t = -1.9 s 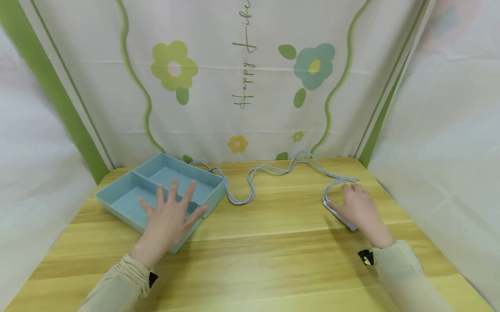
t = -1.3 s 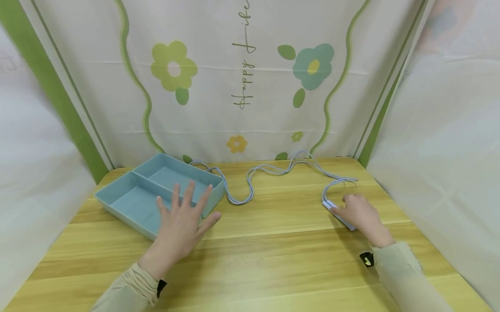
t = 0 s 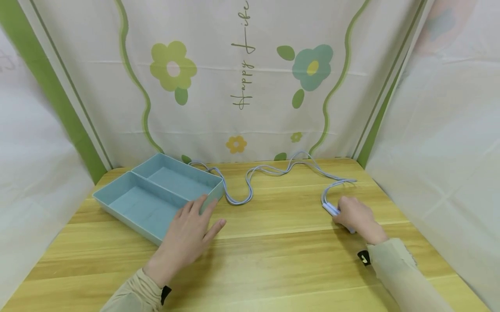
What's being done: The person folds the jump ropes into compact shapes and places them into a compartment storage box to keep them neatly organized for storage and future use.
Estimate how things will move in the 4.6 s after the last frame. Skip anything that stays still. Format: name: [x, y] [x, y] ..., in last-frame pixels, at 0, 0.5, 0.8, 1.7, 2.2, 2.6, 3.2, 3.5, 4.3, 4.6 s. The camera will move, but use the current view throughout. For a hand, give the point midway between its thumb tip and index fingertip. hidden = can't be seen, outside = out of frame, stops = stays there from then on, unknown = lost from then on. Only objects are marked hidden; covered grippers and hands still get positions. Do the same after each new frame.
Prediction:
light blue jump rope: [330, 208] [330, 209] [331, 208] [337, 194] [338, 191] [332, 190] [324, 194] [323, 194] [305, 194] [301, 195]
left hand: [220, 213] [220, 214] [220, 216] [221, 216] [222, 216] [222, 216] [223, 217] [223, 218] [229, 216] [241, 211]
right hand: [340, 221] [341, 222] [343, 221] [346, 212] [343, 202] [337, 200] [326, 199] [325, 196] [308, 197] [304, 199]

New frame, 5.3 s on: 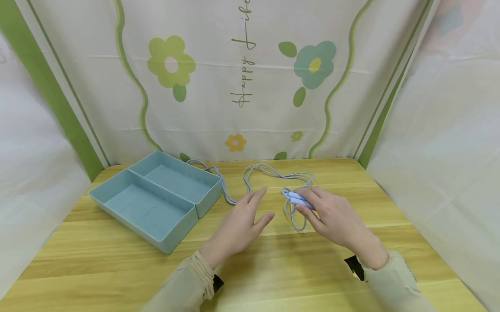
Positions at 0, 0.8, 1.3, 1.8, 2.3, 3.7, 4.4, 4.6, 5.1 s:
light blue jump rope: [294, 198] [290, 197] [296, 188] [303, 179] [305, 179] [321, 164] [319, 166] [313, 169] [302, 178]
left hand: [270, 201] [281, 201] [281, 203] [284, 214] [295, 206] [276, 219] [272, 214] stops
right hand: [296, 202] [291, 200] [298, 192] [309, 181] [309, 181] [329, 168] [324, 170] [316, 174] [296, 186]

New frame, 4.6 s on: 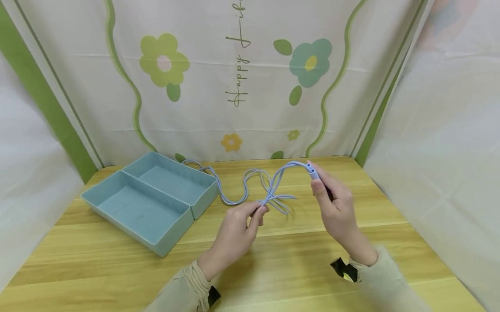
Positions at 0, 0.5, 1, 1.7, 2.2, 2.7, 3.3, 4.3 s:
light blue jump rope: [309, 169] [298, 178] [293, 181] [294, 182] [295, 186] [304, 182] [303, 184] [313, 175]
left hand: [267, 215] [267, 213] [274, 207] [280, 212] [286, 213] [286, 222] [287, 229] [272, 222]
right hand: [313, 174] [292, 186] [286, 190] [288, 194] [282, 203] [292, 196] [293, 195] [307, 188]

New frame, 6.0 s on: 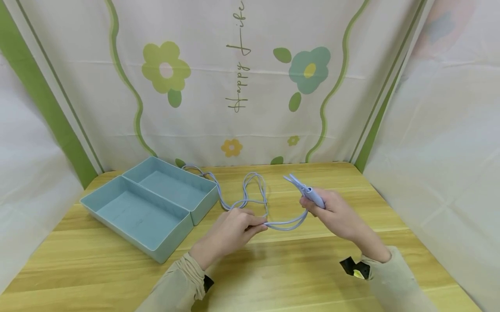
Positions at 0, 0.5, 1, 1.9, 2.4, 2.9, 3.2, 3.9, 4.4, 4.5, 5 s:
light blue jump rope: [308, 192] [305, 193] [303, 195] [300, 201] [287, 221] [283, 228] [286, 224] [300, 202] [305, 195] [305, 196] [302, 204]
left hand: [267, 227] [267, 228] [265, 227] [264, 222] [265, 216] [270, 215] [282, 215] [299, 216] [297, 222] [295, 225] [293, 240]
right hand: [306, 208] [303, 206] [303, 208] [303, 216] [295, 232] [295, 236] [295, 232] [295, 210] [300, 210] [301, 211] [302, 225]

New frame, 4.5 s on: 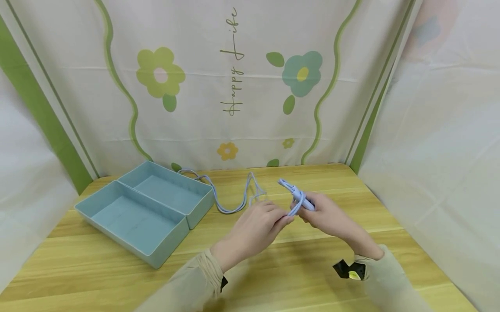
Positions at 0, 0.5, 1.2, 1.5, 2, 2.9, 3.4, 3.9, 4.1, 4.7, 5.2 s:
light blue jump rope: [299, 197] [296, 205] [299, 203] [299, 205] [298, 204] [294, 198] [293, 202] [291, 198] [293, 196] [295, 198] [292, 206]
left hand: [290, 225] [287, 241] [290, 248] [286, 246] [280, 240] [280, 239] [278, 238] [283, 236] [283, 237] [280, 236] [276, 228]
right hand: [295, 211] [296, 226] [298, 224] [300, 227] [300, 225] [297, 214] [292, 206] [289, 208] [290, 205] [293, 208] [291, 219]

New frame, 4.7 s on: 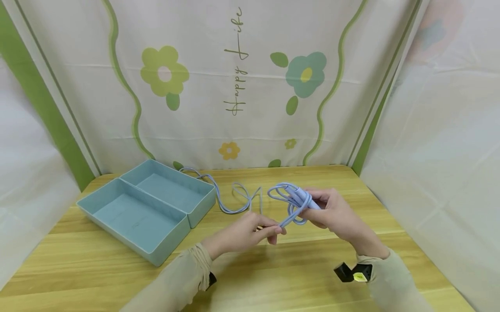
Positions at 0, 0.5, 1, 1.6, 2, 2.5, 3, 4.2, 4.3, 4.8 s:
light blue jump rope: [298, 198] [294, 207] [289, 224] [284, 230] [285, 225] [298, 205] [297, 200] [292, 199] [291, 198] [288, 206]
left hand: [282, 237] [278, 228] [272, 223] [275, 224] [283, 218] [296, 210] [298, 203] [288, 207] [286, 208] [280, 217]
right hand: [295, 209] [293, 220] [292, 239] [288, 242] [290, 233] [294, 215] [292, 212] [290, 214] [290, 214] [287, 222]

